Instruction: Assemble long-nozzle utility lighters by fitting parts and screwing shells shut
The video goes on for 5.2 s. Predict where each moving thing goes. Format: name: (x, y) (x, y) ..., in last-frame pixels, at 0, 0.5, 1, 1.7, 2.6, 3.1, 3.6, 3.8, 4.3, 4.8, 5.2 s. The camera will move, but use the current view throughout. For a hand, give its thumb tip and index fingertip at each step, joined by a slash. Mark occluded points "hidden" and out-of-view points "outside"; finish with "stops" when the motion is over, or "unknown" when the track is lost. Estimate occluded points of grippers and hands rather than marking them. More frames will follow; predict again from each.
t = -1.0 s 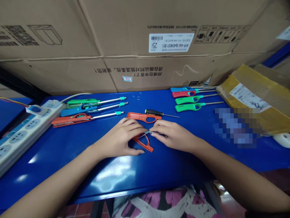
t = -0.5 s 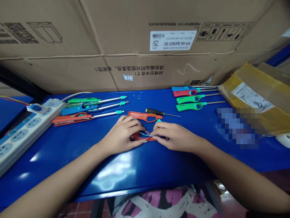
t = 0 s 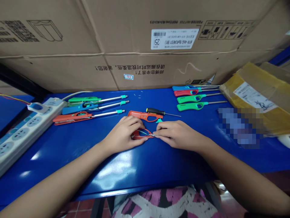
open red lighter body with long nozzle: (144, 135) (144, 135) (144, 134) (146, 137) (147, 136) (150, 136) (152, 134) (152, 134) (151, 135) (150, 135) (147, 132)
small teal plastic trigger: (159, 121) (159, 121) (159, 121) (162, 125) hidden hidden (164, 123) (163, 123) (156, 131) (156, 132) (152, 130)
left hand: (147, 138)/(145, 131) (146, 139)/(146, 129) (137, 126)/(142, 125) (140, 140)/(147, 134) (144, 141)/(149, 129) (147, 141)/(152, 135) (146, 139)/(151, 133) (147, 139)/(150, 133) (148, 138)/(150, 132) (149, 139)/(150, 133) (147, 137)/(150, 128)
right hand: (158, 136)/(156, 137) (157, 135)/(156, 137) (164, 121)/(160, 120) (164, 130)/(161, 123) (152, 132)/(150, 134) (152, 132)/(152, 133) (168, 125)/(166, 121) (166, 125)/(163, 123) (158, 132)/(153, 130) (157, 135)/(153, 133) (154, 132)/(150, 131)

